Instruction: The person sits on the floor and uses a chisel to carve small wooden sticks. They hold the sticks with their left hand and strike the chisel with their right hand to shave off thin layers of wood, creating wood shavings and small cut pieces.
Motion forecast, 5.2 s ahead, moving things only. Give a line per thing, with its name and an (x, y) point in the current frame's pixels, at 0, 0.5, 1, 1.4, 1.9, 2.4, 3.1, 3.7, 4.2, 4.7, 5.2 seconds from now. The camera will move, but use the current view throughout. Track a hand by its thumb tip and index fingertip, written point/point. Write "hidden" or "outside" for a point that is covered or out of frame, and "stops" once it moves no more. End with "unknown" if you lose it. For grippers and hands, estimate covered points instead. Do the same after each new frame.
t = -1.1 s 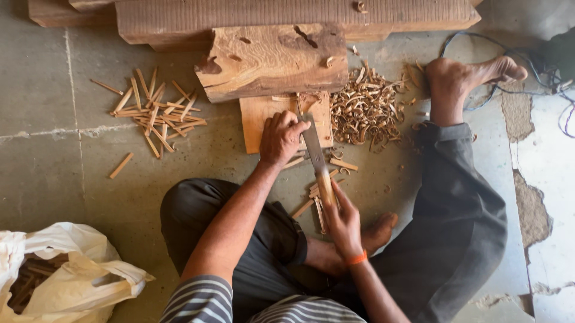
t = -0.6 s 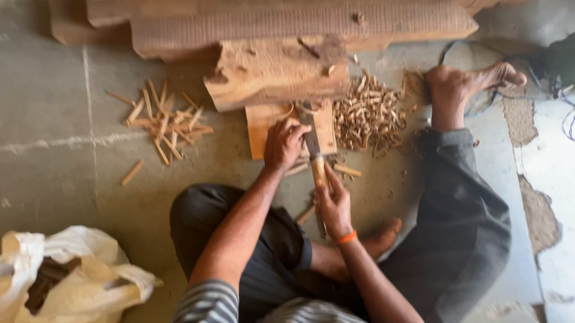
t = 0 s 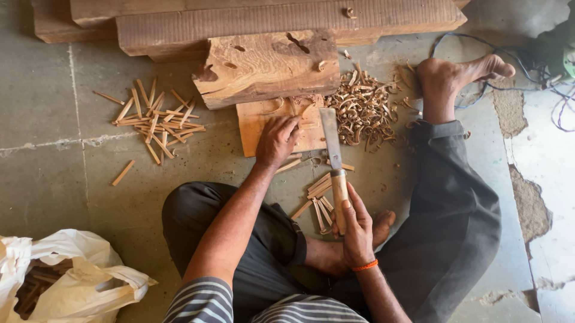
flat chisel with wooden handle: (337, 170) (334, 175) (323, 177) (316, 158) (319, 179) (308, 158) (299, 155) (354, 162) (360, 175) (361, 175) (363, 171)
thin wooden stick: (295, 111) (293, 107) (291, 109) (287, 106) (289, 114) (290, 116) (244, 99) (286, 108) (279, 112) (303, 123) (300, 111)
left hand: (299, 132)/(296, 121) (300, 131)/(297, 118) (295, 126)/(299, 123) (297, 127)/(302, 126) (298, 132)/(303, 130) (296, 132)/(303, 128) (246, 108)/(244, 103) (269, 112)/(271, 108) (263, 114)/(267, 112) (294, 109)/(297, 100) (302, 137)/(303, 124)
right hand: (347, 202)/(347, 185) (341, 208)/(344, 189) (332, 214)/(338, 194) (324, 188)/(328, 170) (324, 199)/(329, 177) (312, 185)/(318, 168) (315, 190)/(318, 171) (358, 199)/(368, 180) (362, 208)/(371, 191) stops

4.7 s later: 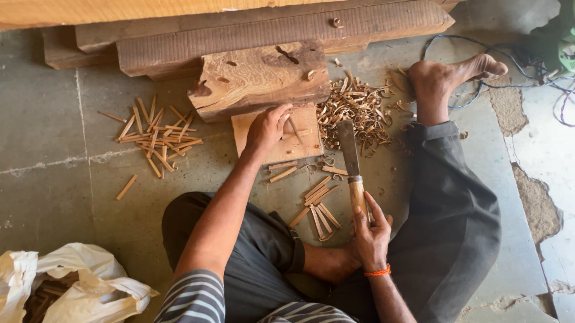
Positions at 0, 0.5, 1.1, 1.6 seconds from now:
flat chisel with wooden handle: (354, 177) (356, 173) (331, 178) (315, 172)
thin wooden stick: (295, 129) (292, 118) stops
left hand: (285, 116)/(288, 107) (296, 143)/(296, 130) (295, 138)/(292, 127) (291, 136)/(297, 129)
right hand: (357, 210)/(366, 193) (358, 208)/(367, 191) (340, 213)/(345, 194) (324, 205)/(329, 188)

